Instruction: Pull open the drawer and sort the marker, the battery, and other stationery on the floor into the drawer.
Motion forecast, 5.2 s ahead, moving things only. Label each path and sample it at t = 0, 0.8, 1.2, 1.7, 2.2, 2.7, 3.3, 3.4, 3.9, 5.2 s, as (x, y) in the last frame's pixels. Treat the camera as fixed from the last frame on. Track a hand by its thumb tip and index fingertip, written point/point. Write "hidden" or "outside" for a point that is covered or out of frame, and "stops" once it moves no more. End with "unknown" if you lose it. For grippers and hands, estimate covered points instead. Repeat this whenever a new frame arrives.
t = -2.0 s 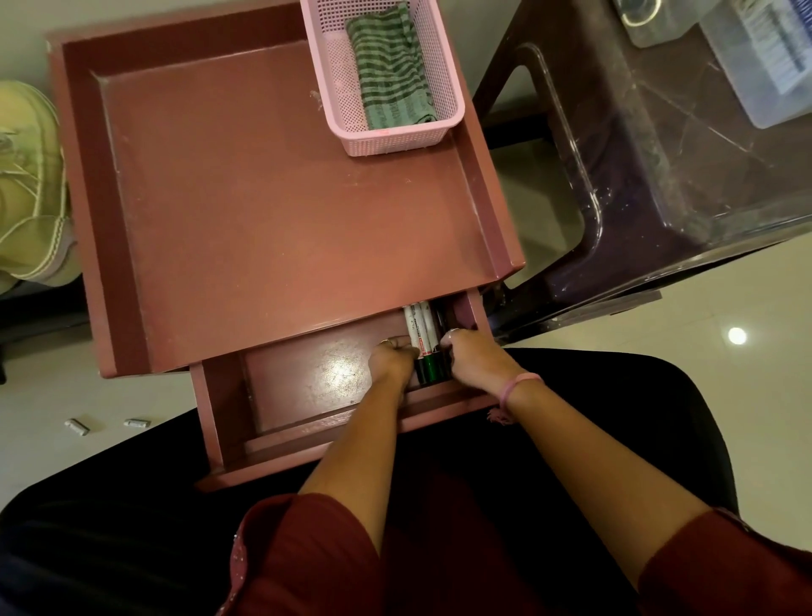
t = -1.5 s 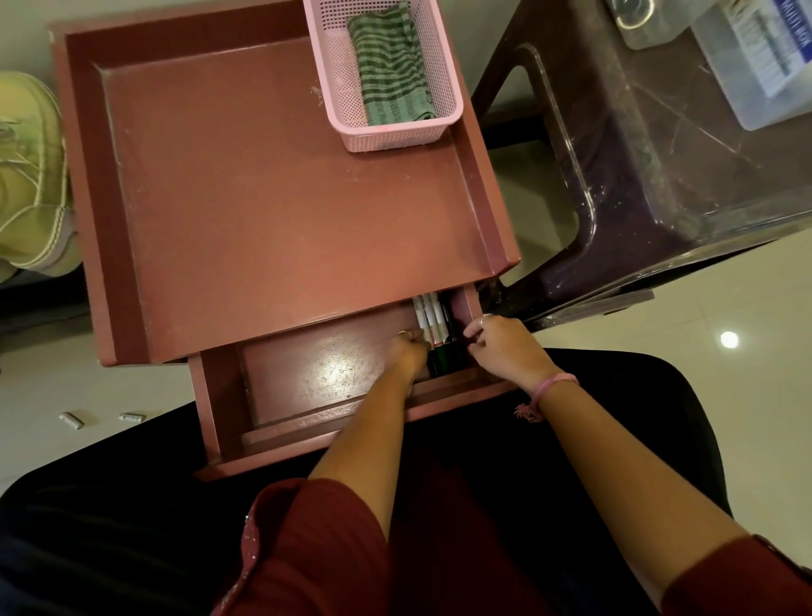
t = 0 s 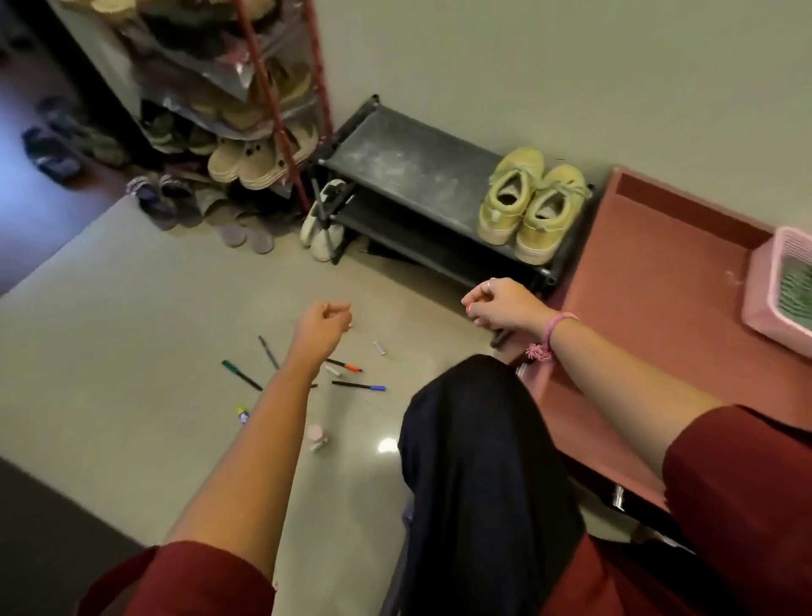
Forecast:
black pen with orange cap: (344, 365) (344, 365) (344, 365) (356, 368) (361, 358) (337, 341) (373, 321) (373, 319) (380, 311) (350, 323)
black pen with blue cap: (359, 385) (359, 385) (359, 385) (350, 392) (351, 380) (335, 343) (370, 324) (371, 322) (377, 315) (345, 327)
black pen with blue cap: hidden (289, 390) (289, 390) (289, 390) (289, 390) (289, 390) (289, 390) (288, 390) (259, 360) (344, 342)
slim blue ballpoint pen: (269, 353) (269, 353) (269, 353) (269, 353) (269, 353) (269, 353) (269, 353) (269, 353) (269, 353) (334, 326)
left hand: (345, 314)/(348, 306) (337, 397)/(330, 393) (368, 392)/(361, 386) (374, 387)/(380, 398) (364, 382)/(356, 381) (346, 343)/(341, 342) (292, 393)/(294, 391) (291, 399)/(294, 399) (266, 368)/(261, 359) (344, 322)/(352, 329)
right hand: (472, 311)/(464, 309) (397, 346)/(372, 348) (378, 366)/(355, 366) (379, 365)/(375, 366) (374, 368)/(370, 369) (352, 348)/(347, 349) (382, 334)/(379, 335) (381, 333)/(379, 334) (386, 327)/(384, 330) (359, 338)/(355, 340)

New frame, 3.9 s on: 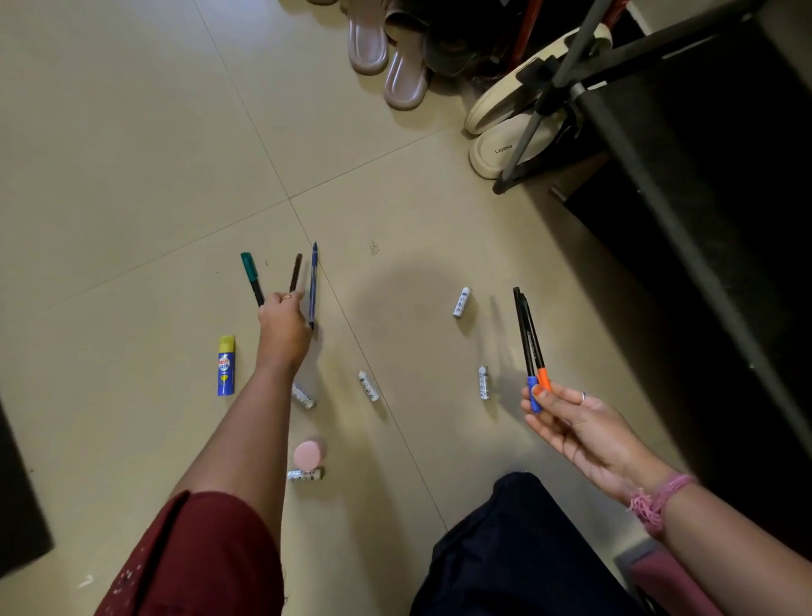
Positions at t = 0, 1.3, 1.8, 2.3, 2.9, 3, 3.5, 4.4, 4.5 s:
black pen with orange cap: (535, 343) (471, 342) (479, 366) (493, 373) (482, 376) (491, 375) (511, 386) (620, 376) (703, 392)
black pen with blue cap: (527, 349) (459, 349) (465, 363) (494, 351) (477, 362) (483, 366) (504, 375) (620, 363) (721, 384)
black pen with blue cap: (292, 290) (439, 387) (457, 382) (437, 367) (468, 370) (472, 371) (491, 381) (610, 370) (720, 393)
slim blue ballpoint pen: (313, 286) (439, 337) (478, 350) (509, 349) (490, 349) (499, 350) (517, 362) (644, 341) (761, 351)
black pen with green cap: (256, 287) (256, 287) (256, 287) (256, 287) (256, 287) (256, 287) (263, 289) (458, 342) (551, 344)
left hand: (293, 311)/(297, 288) (465, 349)/(469, 363) (494, 374)/(490, 388) (448, 378)/(477, 355) (459, 371)/(452, 345) (378, 350)/(364, 333) (305, 319)/(291, 324) (490, 398)/(513, 382) (568, 417)/(607, 418)
right hand: (535, 395)/(523, 386) (475, 400)/(462, 391) (503, 375)/(488, 371) (490, 333)/(474, 335) (464, 343)/(454, 345) (478, 342)/(468, 340) (494, 357)/(484, 353) (623, 354)/(594, 317) (715, 372)/(680, 318)

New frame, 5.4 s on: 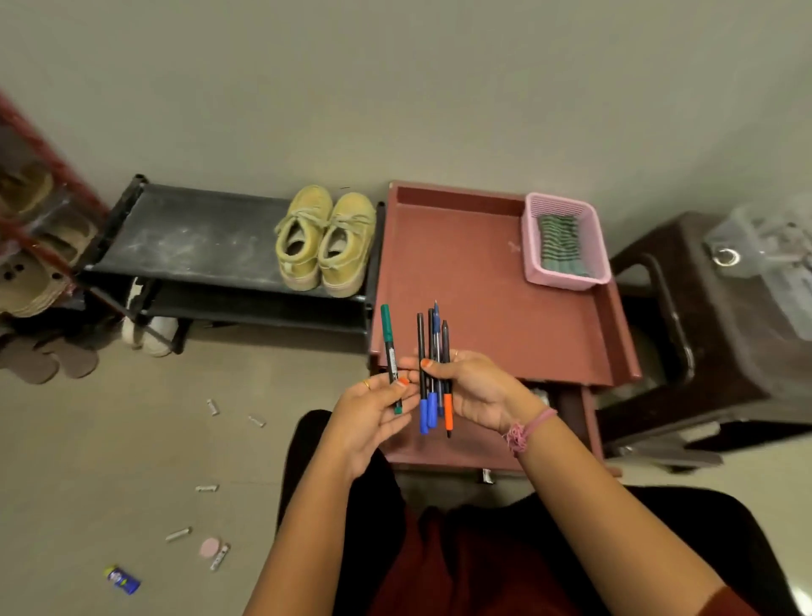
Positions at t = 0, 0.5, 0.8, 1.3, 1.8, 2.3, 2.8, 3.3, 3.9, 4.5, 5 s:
black pen with orange cap: (447, 378) (538, 455) (539, 436) (519, 421) (513, 425) (521, 427) (531, 426) (513, 421) (523, 422) (528, 424) (528, 429)
black pen with blue cap: (431, 370) (521, 446) (525, 431) (509, 419) (504, 425) (515, 423) (504, 422) (504, 422) (516, 423) stops
black pen with blue cap: (422, 372) (514, 448) (517, 428) (505, 418) (501, 423) (498, 423) (498, 423) (496, 426) (509, 426) stops
slim blue ballpoint pen: (438, 353) (531, 436) (534, 422) (516, 410) (511, 413) (518, 414) (514, 416) (509, 417) (522, 417) stops
black pen with green cap: (391, 358) (485, 431) (499, 416) (487, 407) (487, 413) (494, 412) (495, 412) (493, 414) (507, 417) stops
left hand: (412, 387)/(417, 380) (491, 454)/(493, 455) (498, 439)/(497, 437) (489, 426)/(485, 425) (493, 431)/(486, 430) (500, 439)/(491, 432) (497, 437)/(488, 431) (483, 426)/(483, 420) (496, 432)/(498, 422) (503, 431)/(505, 418) (487, 429)/(490, 422)
right hand: (426, 369)/(410, 364) (510, 443)/(498, 439) (516, 425)/(507, 423) (500, 409)/(503, 417) (500, 412)/(513, 414) (511, 412)/(525, 407) (521, 417)/(523, 415) (533, 417)/(531, 411) (591, 418)/(584, 416) (585, 417)/(578, 419) (578, 415)/(572, 417)

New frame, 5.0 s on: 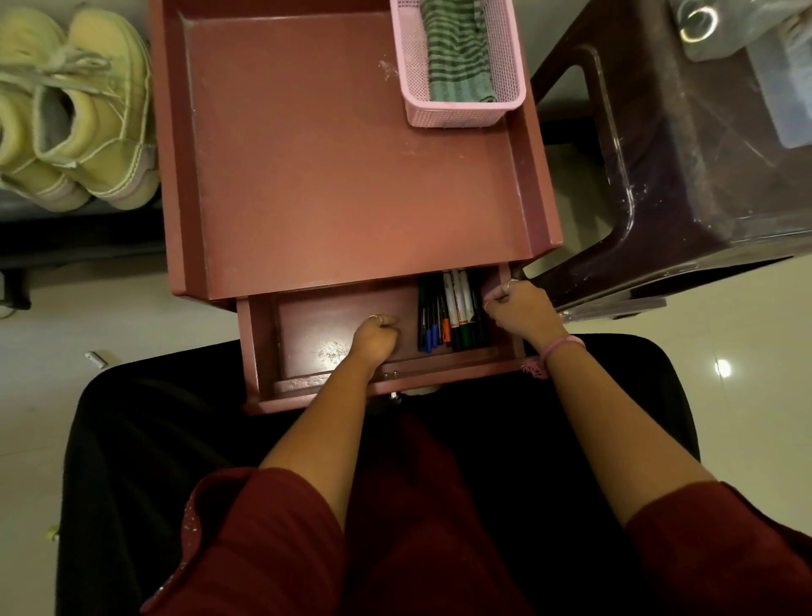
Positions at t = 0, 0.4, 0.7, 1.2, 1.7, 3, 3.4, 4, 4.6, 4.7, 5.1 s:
white AA battery: (96, 359) (96, 359) (96, 359) (96, 359) (96, 359) (96, 359) (95, 356) (118, 350) (138, 348) (145, 345) (128, 356)
white AA battery: (153, 362) (153, 362) (153, 362) (153, 362) (153, 362) (180, 346) (189, 324) (150, 356) (147, 353) (154, 351) (139, 362)
white AA battery: hidden (123, 440) (123, 440) (123, 440) (123, 440) (123, 440) (123, 440) (123, 440) (118, 442) (114, 438) (110, 358)
left hand: (390, 336)/(397, 324) (317, 346)/(326, 332) (160, 349)/(174, 326) outside (23, 515)/(31, 502) (97, 389)/(88, 379) (101, 365)/(103, 359) (126, 354)/(122, 355) (115, 434)/(128, 443) (114, 430)/(131, 435) (110, 356)/(111, 363)
right hand: (489, 304)/(483, 307) (442, 313)/(440, 332) (309, 315)/(301, 330) outside (48, 376)/(52, 370) (178, 352)/(175, 353) (180, 328)/(171, 327) (112, 340)/(112, 358) (117, 345)/(107, 357) (124, 343)/(116, 355) (86, 353)/(99, 366)

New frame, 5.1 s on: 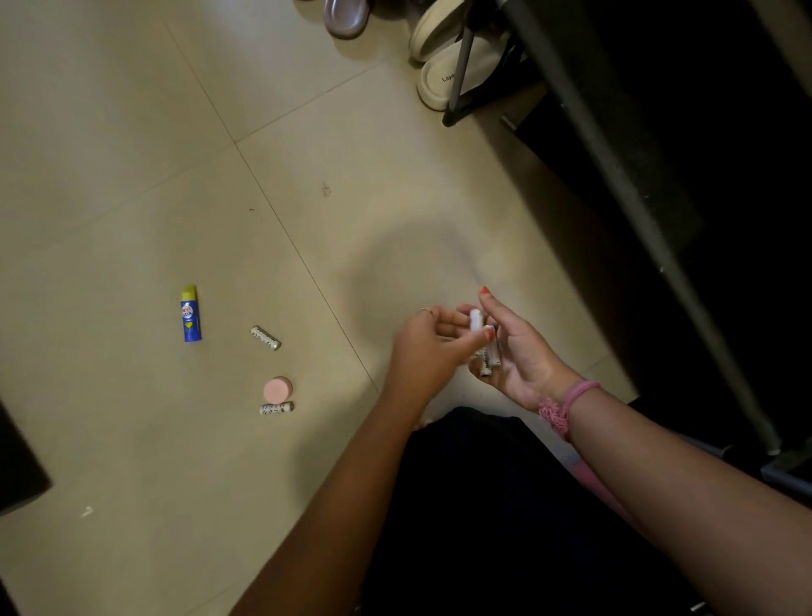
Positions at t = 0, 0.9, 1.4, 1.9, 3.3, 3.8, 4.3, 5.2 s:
white AA battery: (494, 352) (514, 378) (500, 380) (496, 386) hidden hidden outside outside
white AA battery: (483, 362) (502, 384) (487, 387) (486, 393) hidden hidden outside outside
white AA battery: (477, 323) (509, 363) (493, 366) (489, 372) hidden hidden outside hidden
white AA battery: (265, 338) (265, 334) hidden hidden hidden hidden outside outside
white AA battery: (277, 408) (277, 408) (277, 408) (281, 414) hidden hidden outside outside
left hand: (487, 332)/(469, 326) (274, 331)/(277, 338) (286, 407)/(255, 417) (303, 405)/(279, 417) unknown
right hand: (477, 292)/(457, 311) (490, 322)/(499, 346) (474, 322)/(484, 348) (471, 328)/(479, 354) unknown

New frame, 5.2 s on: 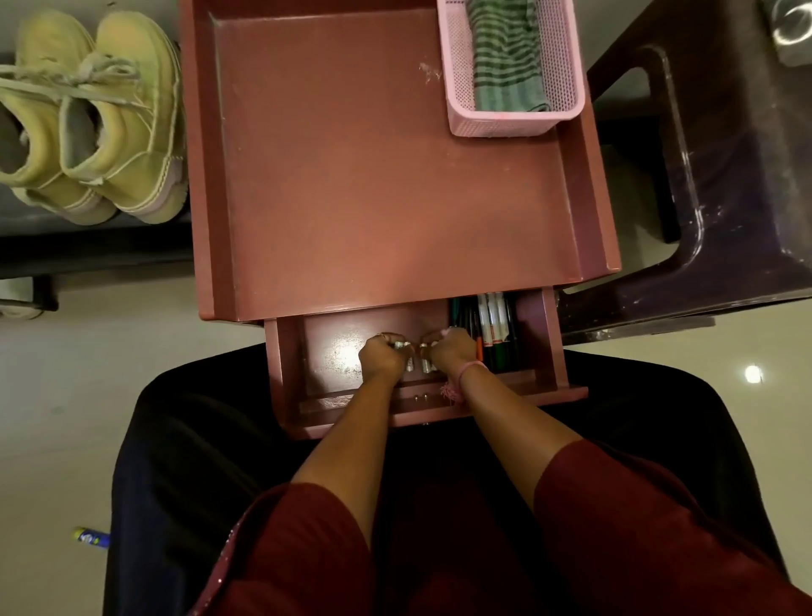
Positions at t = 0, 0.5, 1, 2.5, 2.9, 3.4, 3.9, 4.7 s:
white AA battery: hidden hidden (445, 342) (445, 363) (445, 363) (444, 364) (444, 364) hidden
white AA battery: (392, 363) (400, 362) (407, 356) (412, 364) (415, 365) (408, 367) (408, 367) hidden
left hand: (409, 349)/(408, 343) (406, 359)/(397, 346) (400, 358)/(397, 344) (396, 364)/(414, 341) (401, 362)/(420, 346) (382, 359)/(393, 342) (277, 366)/(289, 345) outside
right hand: (426, 349)/(423, 343) (438, 349)/(433, 343) (442, 343)/(439, 338) (448, 346)/(434, 346) (453, 346)/(433, 348) (455, 335)/(443, 331) (400, 334)/(387, 327) outside

